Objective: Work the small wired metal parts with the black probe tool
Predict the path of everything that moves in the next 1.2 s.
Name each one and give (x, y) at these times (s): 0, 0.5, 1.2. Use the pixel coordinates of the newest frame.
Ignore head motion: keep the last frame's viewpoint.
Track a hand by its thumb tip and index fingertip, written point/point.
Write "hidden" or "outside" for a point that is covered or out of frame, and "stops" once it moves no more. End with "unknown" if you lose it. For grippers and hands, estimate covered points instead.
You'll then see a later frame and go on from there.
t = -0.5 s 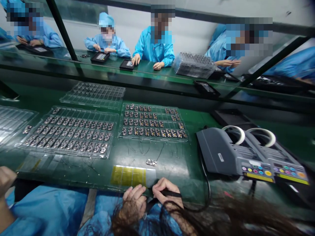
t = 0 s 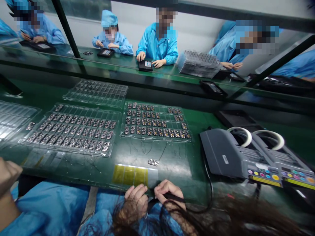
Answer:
black probe tool: (173, 197) (174, 199) (181, 181)
left hand: (140, 199)/(146, 197) (141, 199)/(147, 197) (147, 194)/(155, 191)
right hand: (155, 190)/(158, 196) (155, 193)/(160, 198) (167, 178)/(172, 182)

